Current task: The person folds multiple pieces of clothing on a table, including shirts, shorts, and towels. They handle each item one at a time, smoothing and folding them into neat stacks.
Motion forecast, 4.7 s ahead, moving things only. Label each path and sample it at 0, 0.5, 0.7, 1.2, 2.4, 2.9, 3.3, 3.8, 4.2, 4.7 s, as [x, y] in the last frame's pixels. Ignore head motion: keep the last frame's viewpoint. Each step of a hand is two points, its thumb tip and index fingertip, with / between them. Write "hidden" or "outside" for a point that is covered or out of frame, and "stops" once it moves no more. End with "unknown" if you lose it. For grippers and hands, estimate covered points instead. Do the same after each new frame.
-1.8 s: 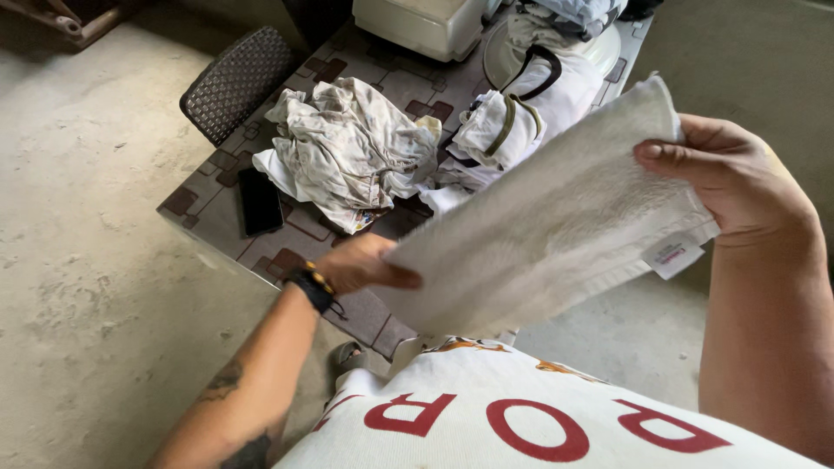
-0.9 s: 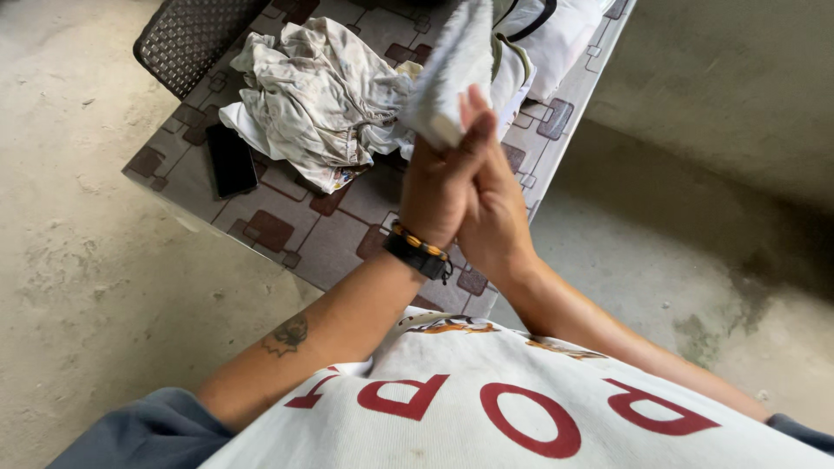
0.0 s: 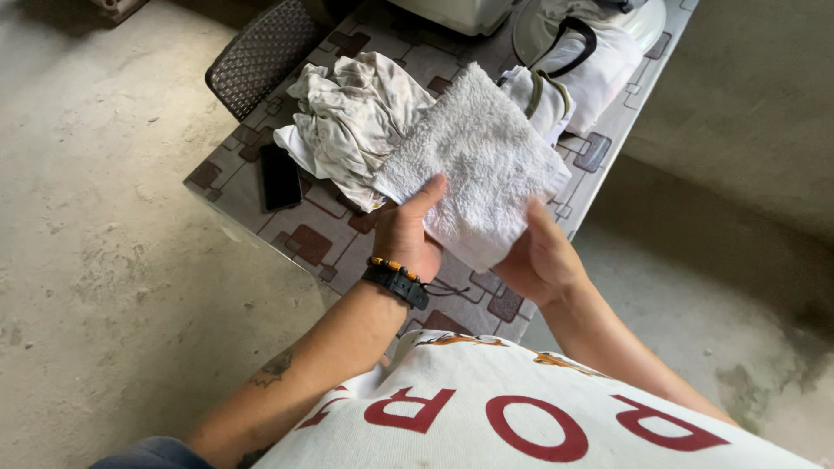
white terry towel: [476, 167] [490, 235] [471, 245] [457, 241] [496, 388] stops
small white garment with blue print: [464, 198] [464, 198] [464, 198] [464, 198] [500, 213] [557, 294] stops
patterned shorts with elastic waistband: [358, 124] [358, 124] [358, 124] [358, 124] [361, 119] [336, 202] [288, 260] [285, 382] [463, 394] outside
left hand: [438, 178]/[437, 170] [411, 232]/[428, 222] [411, 230]/[418, 234] [436, 248]/[436, 239] [431, 198]/[413, 188] [412, 164]/[421, 158] [424, 179]/[440, 164] [350, 203]/[370, 208] [372, 293]/[423, 261] [382, 316]/[376, 305]
right hand: [535, 194]/[486, 178] [497, 255]/[488, 232] [492, 266]/[487, 263] [494, 269]/[482, 261] [520, 267]/[495, 228] [479, 179]/[472, 162] [440, 179]/[438, 151] [542, 239]/[496, 179] [648, 286]/[609, 283] [594, 341]/[570, 297]

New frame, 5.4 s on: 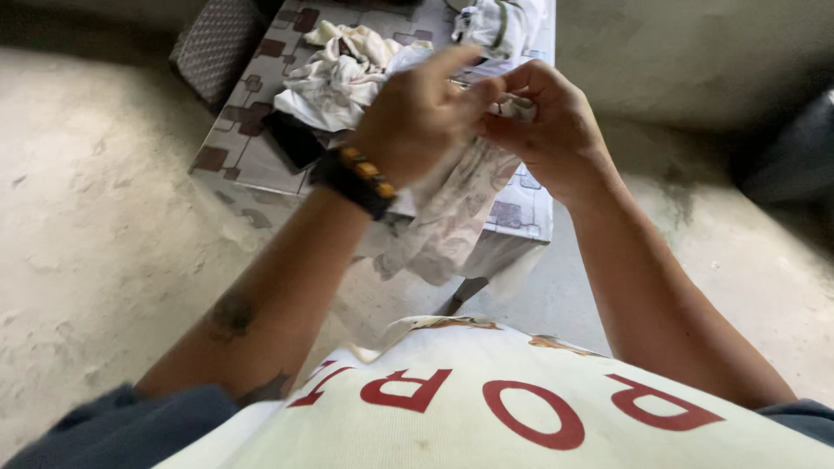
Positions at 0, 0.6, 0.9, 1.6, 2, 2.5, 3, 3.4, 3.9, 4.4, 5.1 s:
patterned shorts with elastic waistband: [456, 202] [461, 228] [485, 190] [443, 165] [497, 76] [467, 88] [510, 67] [508, 93] [508, 137] stops
patterned tank top with black trim: [345, 72] [345, 72] [345, 72] [345, 72] [345, 72] [345, 72] [345, 72] [362, 67] outside [450, 46] outside
left hand: [488, 110]/[453, 52] [436, 211]/[438, 203] [441, 238]/[466, 251] [367, 139]/[399, 142] [384, 130]/[443, 144] [431, 59]/[456, 75] [490, 57]/[494, 66] [346, 46]/[317, 29] outside [385, 65]/[397, 57] outside
right hand: [480, 123]/[490, 97] [518, 180]/[503, 150] [530, 66]/[534, 29] [482, 126]/[453, 129] outside [453, 81]/[464, 78] [494, 73]/[499, 57] [485, 116]/[489, 101] [427, 23]/[420, 20] [520, 93]/[513, 55] outside

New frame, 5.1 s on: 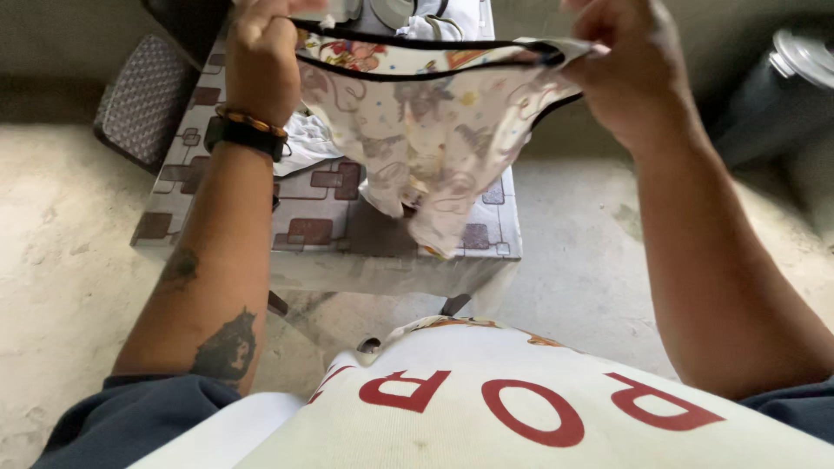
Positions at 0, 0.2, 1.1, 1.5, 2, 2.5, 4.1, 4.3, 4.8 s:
patterned tank top with black trim: [430, 124] [439, 142] [446, 167] [430, 139] [426, 133] [435, 120] [432, 243] [439, 243] [355, 247]
left hand: [287, 37]/[301, 22] [310, 43]/[314, 39] [321, 112]/[382, 114] [297, 88]/[324, 105] [301, 83]/[308, 94] [305, 81]/[296, 91] [355, 202]/[362, 189] [400, 177]/[394, 139] [342, 211]/[330, 176]
right hand: [551, 65]/[570, 37] [566, 59]/[570, 45] [568, 112]/[516, 119] [568, 92]/[531, 101] [572, 87]/[549, 95] [589, 70]/[573, 76] [482, 253]/[495, 208] [408, 183]/[403, 176] [355, 200]/[340, 198]

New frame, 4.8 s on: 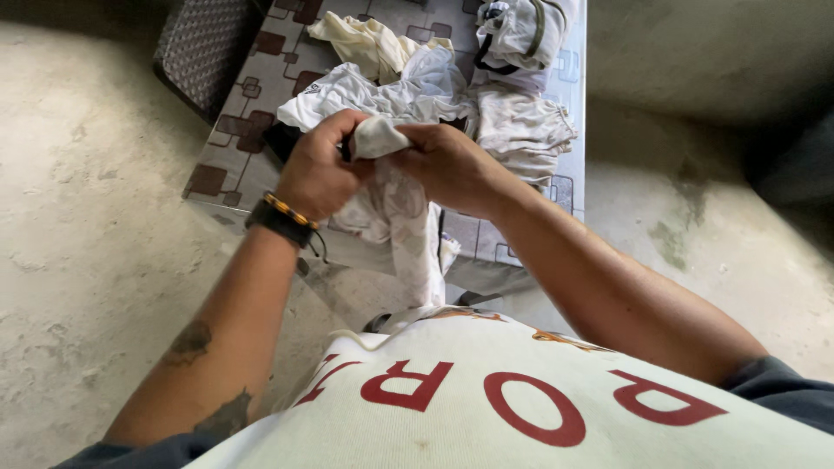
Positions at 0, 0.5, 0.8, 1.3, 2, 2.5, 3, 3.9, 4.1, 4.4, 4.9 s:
patterned tank top with black trim: [397, 202] [444, 130] [442, 182] [441, 189] [443, 163] [434, 197] [446, 207] [446, 205] [420, 195] [427, 190] [420, 188]
left hand: [379, 165]/[371, 127] [487, 34]/[489, 17] [433, 212]/[430, 231] [366, 200]/[373, 202] [325, 109]/[322, 109] [349, 205]/[344, 202] [408, 233]/[426, 219] [400, 238]/[407, 228] [385, 221]/[378, 224] [402, 226]/[401, 229] [386, 194]/[371, 196]
right hand: [395, 155]/[379, 151] [506, 111]/[474, 99] [538, 202]/[517, 191] [531, 193]/[511, 189] [580, 160]/[561, 153] [521, 226]/[514, 222] [511, 213]/[509, 204] [498, 212]/[497, 205] [450, 205]/[448, 192] [420, 268]/[413, 205] [413, 157]/[410, 130]

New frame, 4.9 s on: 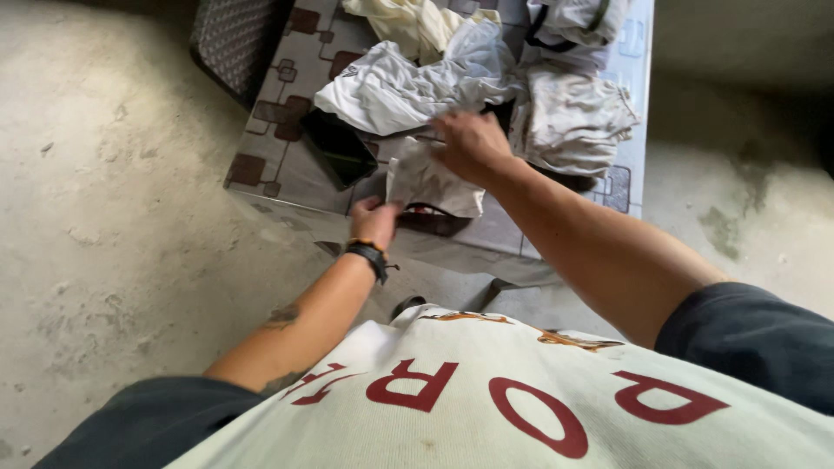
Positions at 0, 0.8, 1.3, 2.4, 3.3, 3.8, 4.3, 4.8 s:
patterned tank top with black trim: [433, 182] [556, 155] outside [696, 29] stops
white T-shirt with black logo: [414, 86] [414, 86] [414, 86] [391, 78] hidden [655, 216] [675, 273] [639, 286]
left hand: [398, 193]/[382, 194] [493, 140]/[460, 130] [558, 41]/outside [325, 68]/[298, 43] outside [449, 79]/[435, 58] [406, 103]/[387, 81] [353, 102]/[366, 100]
right hand: [429, 158]/[427, 128] [538, 144]/[520, 139] outside [520, 4]/outside [697, 51]/[698, 27] [658, 167]/[658, 129] [727, 109]/[724, 83] [758, 141]/[750, 135]

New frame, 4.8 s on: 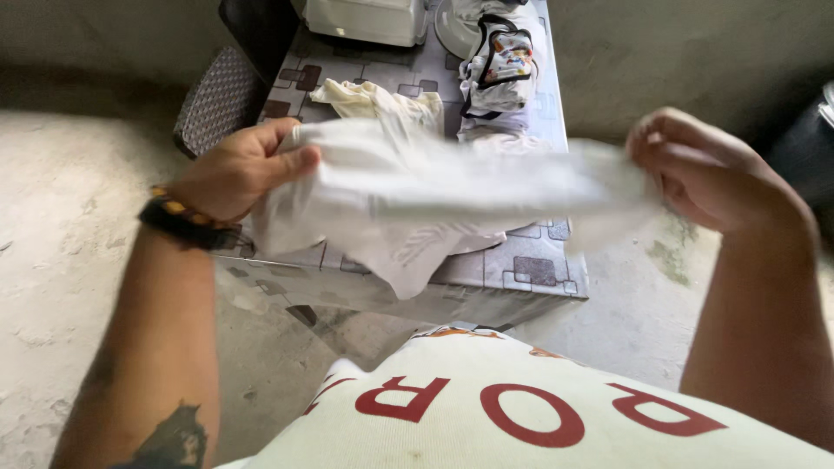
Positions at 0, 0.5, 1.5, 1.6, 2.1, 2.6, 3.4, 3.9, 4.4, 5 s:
white T-shirt with black logo: [443, 195] [457, 246] [464, 247] [466, 248] [471, 256] [481, 263] [458, 272] [455, 246] [452, 295] [424, 224]
left hand: [310, 148]/[325, 149] [372, 159]/[407, 168] [401, 243]/[409, 243] [387, 229]/[403, 229] [380, 239]/[413, 241] [382, 239]/[387, 235] [358, 221]/[363, 229] [321, 178]/[320, 187] [356, 265]/[353, 270] [285, 165]/[282, 170]
right hand: [653, 147]/[646, 143] [568, 195]/[526, 195] [549, 232]/[543, 233] [559, 226]/[548, 227] [561, 227]/[559, 230] [572, 263]/[578, 248] [552, 288]/[549, 283] [574, 230]/[568, 227] [559, 290]/[553, 292] [591, 186]/[583, 185]

